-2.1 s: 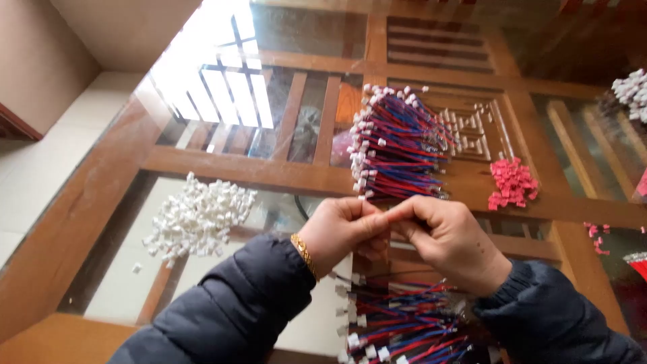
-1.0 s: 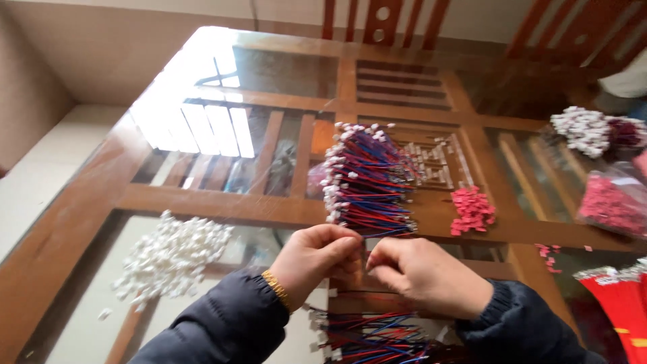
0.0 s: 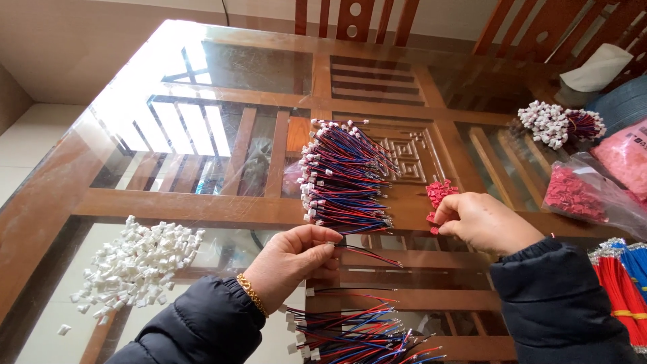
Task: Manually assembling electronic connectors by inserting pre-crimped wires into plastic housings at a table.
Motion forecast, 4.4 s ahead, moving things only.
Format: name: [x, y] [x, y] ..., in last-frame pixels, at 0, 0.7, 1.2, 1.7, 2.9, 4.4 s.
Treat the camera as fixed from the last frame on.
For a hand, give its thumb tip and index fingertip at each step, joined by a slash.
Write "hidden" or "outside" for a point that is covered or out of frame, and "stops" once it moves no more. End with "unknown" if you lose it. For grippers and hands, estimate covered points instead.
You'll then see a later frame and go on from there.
three-wire harness with white connector: [364, 252] [363, 252] [363, 254] [363, 254] [364, 254] [336, 232]
small pink retainer clip: hidden hidden hidden [434, 215] [431, 219] [326, 230]
left hand: [333, 247]/[339, 243] [333, 247]/[339, 242] [333, 248]/[340, 242] [334, 248]/[340, 242] [333, 248]/[340, 243] [323, 236]/[325, 226]
right hand: [442, 230]/[437, 229] [439, 222]/[442, 223] [442, 220]/[437, 220] [444, 215]/[439, 219] [438, 220]/[429, 225] [332, 236]/[321, 230]

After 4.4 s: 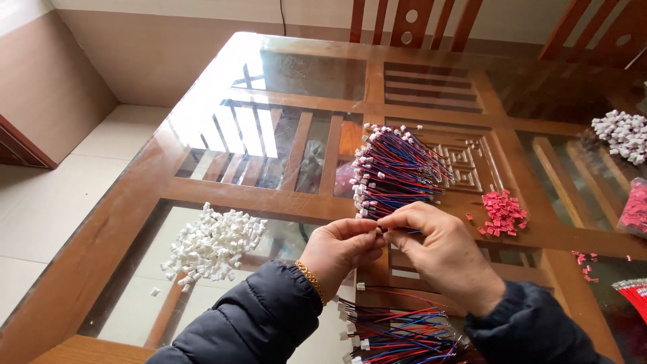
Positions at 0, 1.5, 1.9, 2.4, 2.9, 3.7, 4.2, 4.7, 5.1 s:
three-wire harness with white connector: [389, 232] [390, 235] [385, 236] [390, 238] [387, 245] stops
left hand: [376, 234]/[377, 226] [375, 232]/[370, 224] [374, 234]/[369, 222] [378, 239]/[375, 222] [382, 248]/[383, 234] stops
right hand: [386, 235]/[376, 228] [383, 241]/[376, 220] [379, 244]/[375, 237] [381, 243]/[377, 238] [382, 252]/[381, 256] stops

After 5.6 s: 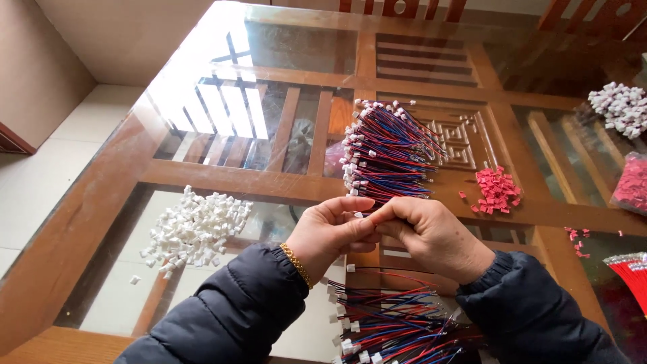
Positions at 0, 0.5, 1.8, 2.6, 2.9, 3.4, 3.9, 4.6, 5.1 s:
three-wire harness with white connector: [380, 222] [385, 219] [400, 214] hidden hidden hidden hidden hidden hidden
three-wire harness with white connector: [390, 269] [390, 269] [398, 231] [381, 221] [381, 223] [381, 224] [381, 223] [377, 230] [379, 230]
left hand: [371, 221]/[370, 204] [369, 218]/[368, 206] [370, 225]/[375, 216] [366, 215]/[369, 196] [367, 218]/[366, 199] [366, 220]/[367, 198] [370, 218]/[370, 208] [371, 226]/[370, 229] [371, 226]/[370, 230]
right hand: [367, 226]/[361, 230] [373, 228]/[372, 220] [459, 191]/[462, 196] [376, 225]/[373, 212] [371, 227]/[368, 221] [370, 226]/[361, 220] [375, 219]/[371, 216] [370, 231]/[367, 234] [370, 232]/[369, 234]

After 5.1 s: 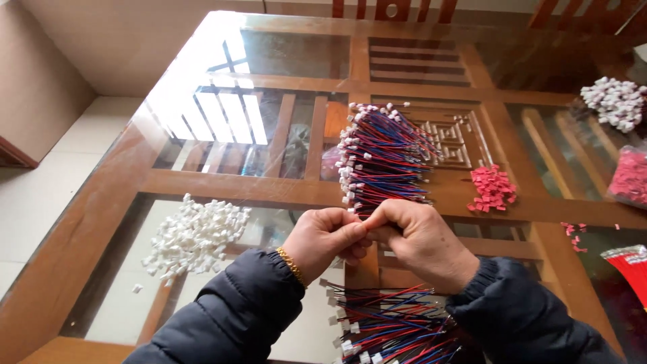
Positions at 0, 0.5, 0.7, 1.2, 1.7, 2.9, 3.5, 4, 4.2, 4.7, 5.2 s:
three-wire harness with white connector: [374, 231] [373, 229] [372, 230] [376, 228] [376, 228] [390, 222] [378, 220] [373, 221] [392, 226] hidden hidden
left hand: [366, 226]/[366, 231] [366, 223]/[365, 231] [367, 226]/[366, 233] [368, 224]/[367, 232] [368, 225]/[365, 232] [361, 212]/[361, 221] [361, 214]/[363, 222] [364, 215]/[361, 223] [362, 219]/[361, 206] [361, 207]/[375, 227] [352, 211]/[357, 207]
right hand: [365, 232]/[364, 234] [365, 232]/[362, 234] [364, 230]/[363, 231] [371, 227]/[367, 228] [366, 232]/[364, 233] [354, 281]/[363, 280] [366, 225]/[360, 217] [368, 224]/[358, 213] [349, 306]/[365, 283] [376, 242]/[381, 246] [394, 271]/[382, 250]

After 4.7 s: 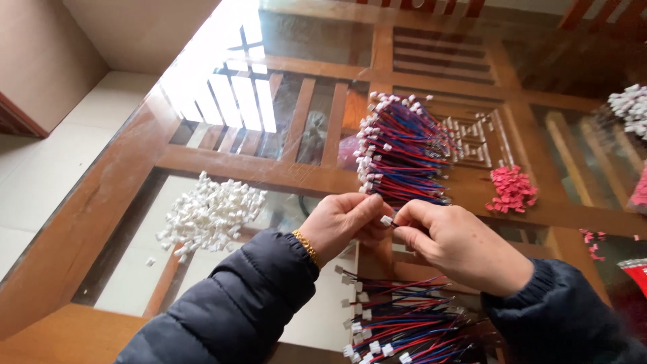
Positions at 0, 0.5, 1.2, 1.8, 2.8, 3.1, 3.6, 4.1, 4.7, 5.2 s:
three-wire harness with white connector: [398, 224] [396, 221] [407, 221] [393, 216] [392, 210] [392, 207] [391, 212] [388, 215] [387, 219] [388, 222]
left hand: [382, 198]/[394, 219] [369, 202]/[374, 198] [371, 205]/[377, 201] [374, 200]/[373, 197] [375, 201]/[379, 197] [373, 199]/[377, 208] [376, 205]/[381, 210] [375, 205]/[379, 210] [377, 213]/[383, 216] [380, 219]/[385, 221]
right hand: [394, 234]/[398, 239] [410, 265]/[398, 243] [484, 204]/[485, 205] [388, 200]/[384, 200] [385, 209]/[381, 190] [385, 208]/[381, 184] [381, 210]/[376, 200] [379, 214]/[375, 213] [385, 217]/[378, 219] [385, 223]/[385, 226]

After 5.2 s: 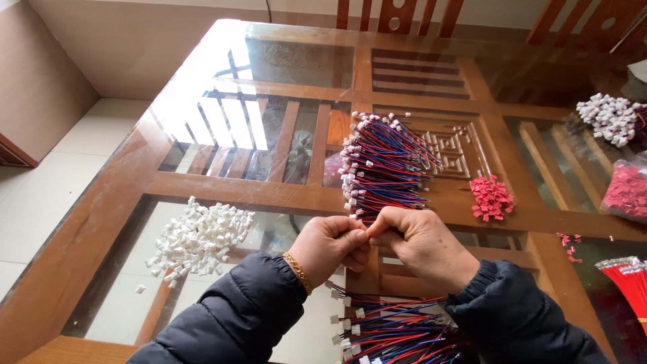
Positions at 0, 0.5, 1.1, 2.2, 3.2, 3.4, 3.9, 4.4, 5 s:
three-wire harness with white connector: [373, 236] [375, 236] [375, 237] [392, 231] hidden hidden hidden hidden hidden
three-wire harness with white connector: hidden hidden hidden [357, 294] [385, 248] [396, 253] [398, 251] [398, 252] [399, 244]
small pink retainer clip: hidden hidden hidden hidden hidden hidden [464, 218] [457, 220] [410, 225]
left hand: [366, 233]/[372, 235] [366, 233]/[371, 235] [368, 233]/[372, 234] [365, 226]/[356, 206] [364, 236]/[372, 230] [364, 232]/[373, 229] [365, 232]/[372, 228] stops
right hand: [369, 237]/[369, 241] [367, 237]/[365, 240] [372, 235]/[367, 236] [358, 304]/[365, 288] [388, 279]/[385, 253] [463, 201]/[457, 196] [469, 208]/[461, 211] [459, 215]/[459, 219] [412, 220]/[410, 218]

